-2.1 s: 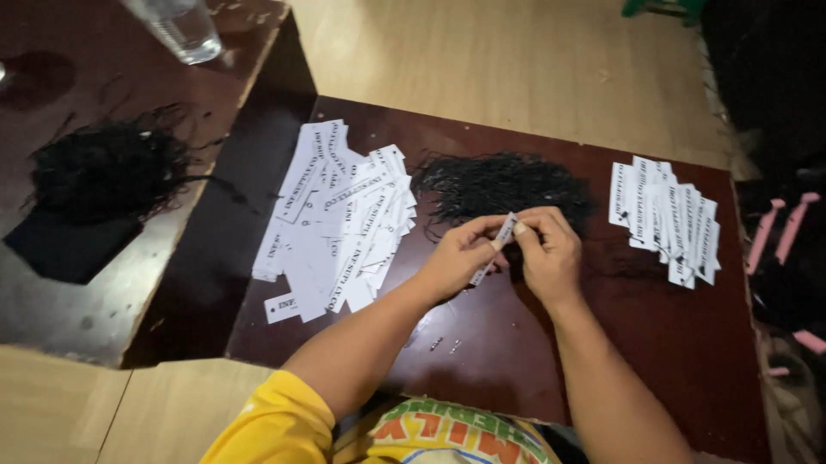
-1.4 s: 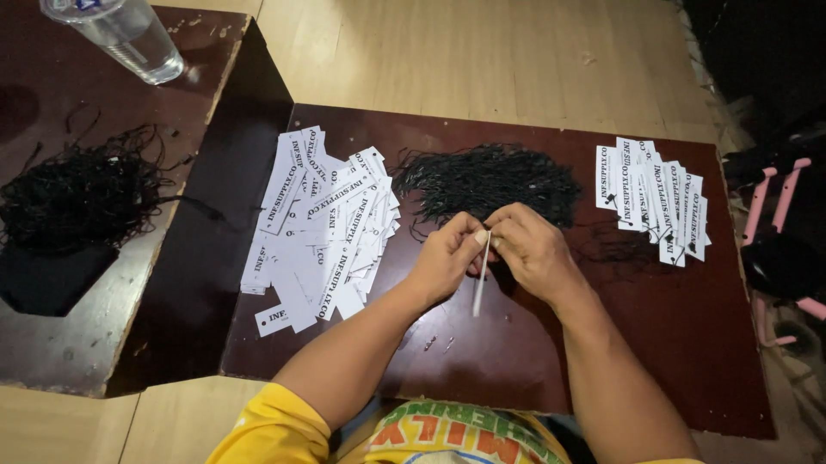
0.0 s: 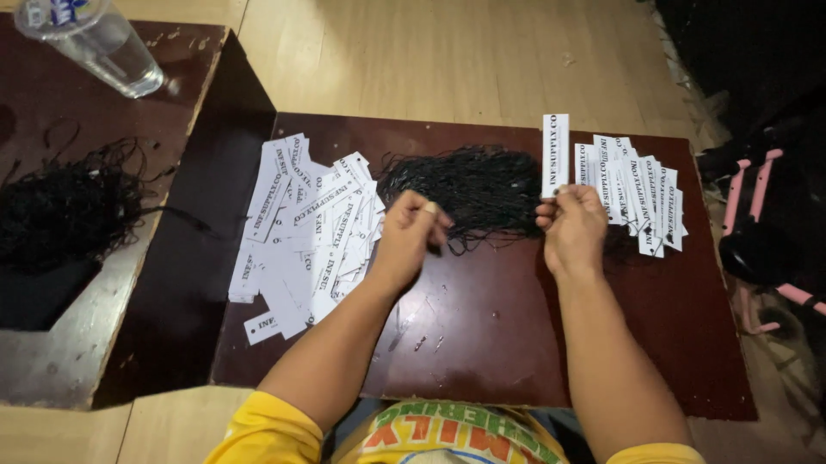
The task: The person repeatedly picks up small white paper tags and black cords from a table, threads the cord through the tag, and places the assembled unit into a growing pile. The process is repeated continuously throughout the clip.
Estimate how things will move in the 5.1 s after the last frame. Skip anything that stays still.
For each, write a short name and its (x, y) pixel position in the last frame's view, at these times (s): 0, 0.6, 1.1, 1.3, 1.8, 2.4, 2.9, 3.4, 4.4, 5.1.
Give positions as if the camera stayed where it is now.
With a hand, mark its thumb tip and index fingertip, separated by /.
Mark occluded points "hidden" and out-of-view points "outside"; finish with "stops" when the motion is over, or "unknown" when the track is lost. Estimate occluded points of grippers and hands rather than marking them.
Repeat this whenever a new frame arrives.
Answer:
white paper tag: (555, 155) (619, 193) stops
thin black cord: (551, 214) (619, 239) hidden hidden hidden hidden hidden hidden hidden hidden
left hand: (434, 207)/(435, 212) (290, 128)/(346, 127) (275, 126)/(343, 120) (290, 122)/(348, 119) (400, 159)/(407, 157) (477, 260)/(475, 243) (493, 273)/(484, 256) (485, 271)/(482, 251) (483, 262)/(486, 244) (466, 231)/(467, 228)
right hand: (561, 192)/(566, 190) (630, 232)/(628, 220) (432, 277)/(421, 249) (360, 297)/(346, 293) (394, 240)/(397, 241) (541, 236)/(536, 234) (536, 244)/(533, 238) (536, 247)/(535, 241) (536, 236)/(539, 235) (575, 217)/(572, 208)

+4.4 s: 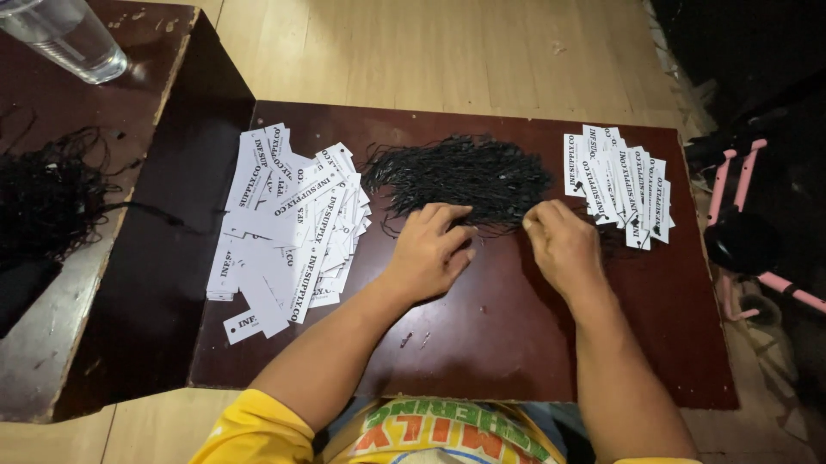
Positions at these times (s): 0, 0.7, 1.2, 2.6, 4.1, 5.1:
white paper tag: hidden hidden hidden hidden (418, 219) (436, 251)
thin black cord: hidden (502, 225) (486, 233) (443, 283) (437, 232) (448, 272)
left hand: (473, 252)/(476, 233) (455, 220)/(456, 217) (458, 225)/(464, 215) (311, 196)/(300, 182) (415, 212)/(420, 183) (448, 220)/(454, 215)
right hand: (526, 224)/(529, 223) (566, 205)/(562, 196) (520, 243)/(513, 239) (437, 260)/(433, 262) (437, 200)/(436, 195) (456, 221)/(458, 213)

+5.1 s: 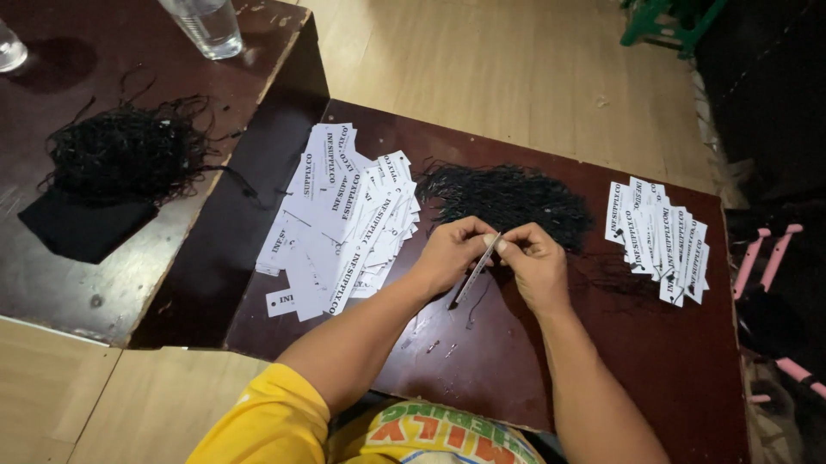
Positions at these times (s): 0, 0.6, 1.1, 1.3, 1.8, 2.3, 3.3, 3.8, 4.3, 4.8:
white paper tag: (475, 268) (473, 274) (474, 263) (493, 218) (576, 215) (676, 253) (678, 247) stops
thin black cord: (483, 290) (481, 289) (477, 291) (512, 260) (587, 272) (651, 298) hidden hidden hidden hidden
left hand: (493, 241)/(498, 238) (487, 236)/(491, 242) (480, 232)/(485, 240) (463, 217)/(465, 217) (468, 220)/(465, 225) (526, 308)/(525, 304) (495, 261)/(493, 260) (495, 263)/(496, 249) (496, 263)/(491, 257) (510, 262)/(508, 259)
right hand: (499, 244)/(502, 237) (485, 252)/(489, 230) (496, 246)/(500, 243) (527, 227)/(528, 230) (603, 243)/(599, 247) (677, 284)/(693, 283) (557, 273)/(552, 261) (556, 267)/(558, 265) (565, 262)/(563, 258) (570, 262)/(570, 258)

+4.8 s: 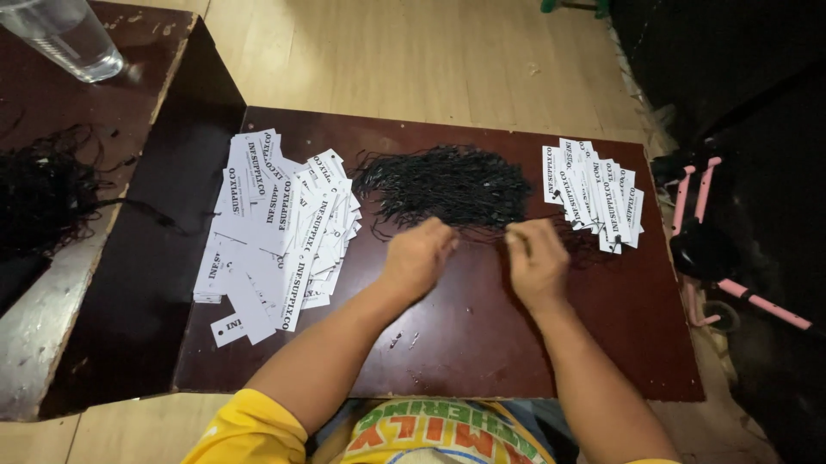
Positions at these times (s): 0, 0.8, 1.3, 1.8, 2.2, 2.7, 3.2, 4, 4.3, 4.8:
white paper tag: hidden hidden hidden hidden hidden (256, 183) (317, 213) (329, 229) (381, 230) (433, 239)
thin black cord: (480, 236) (465, 242) (431, 243) (417, 247) (398, 261) (400, 261) (401, 259) (406, 257) (421, 246) (449, 230)
left hand: (456, 244)/(453, 241) (448, 241)/(447, 221) (434, 222)/(433, 202) (370, 196)/(355, 191) (301, 216)/(272, 211) (272, 182)/(263, 185) (302, 215)/(279, 184) (327, 231)/(319, 207) (380, 236)/(381, 208) (432, 229)/(439, 204)
right hand: (511, 233)/(509, 230) (483, 252)/(482, 240) (431, 243)/(430, 239) (421, 237)/(417, 234) (402, 249)/(399, 249) (403, 252)/(401, 250) (406, 249)/(403, 248) (411, 243)/(410, 240) (426, 231)/(425, 230) (454, 215)/(453, 215)

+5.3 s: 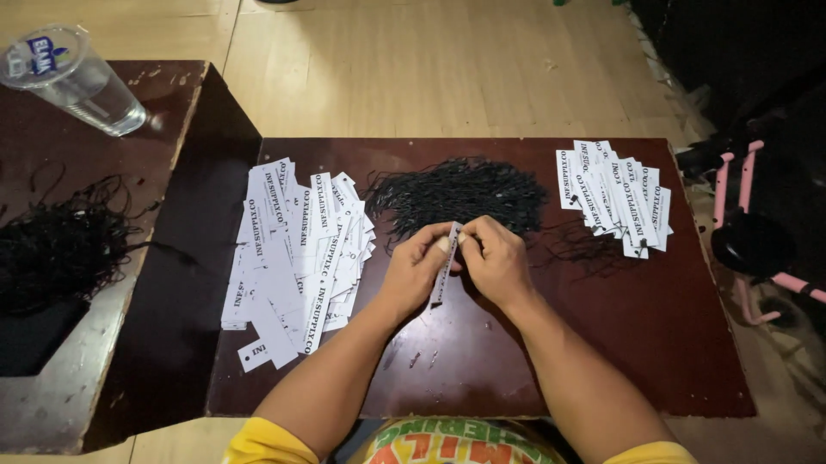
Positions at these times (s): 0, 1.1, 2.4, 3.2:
white paper tag: (445, 264) (436, 279) (432, 287) (430, 284)
thin black cord: (458, 251) (446, 262) stops
left hand: (447, 241)/(460, 224) (440, 242)/(444, 248) stops
right hand: (466, 235)/(464, 236) (452, 245)/(450, 242) (450, 250)/(438, 236) (449, 253)/(446, 241)

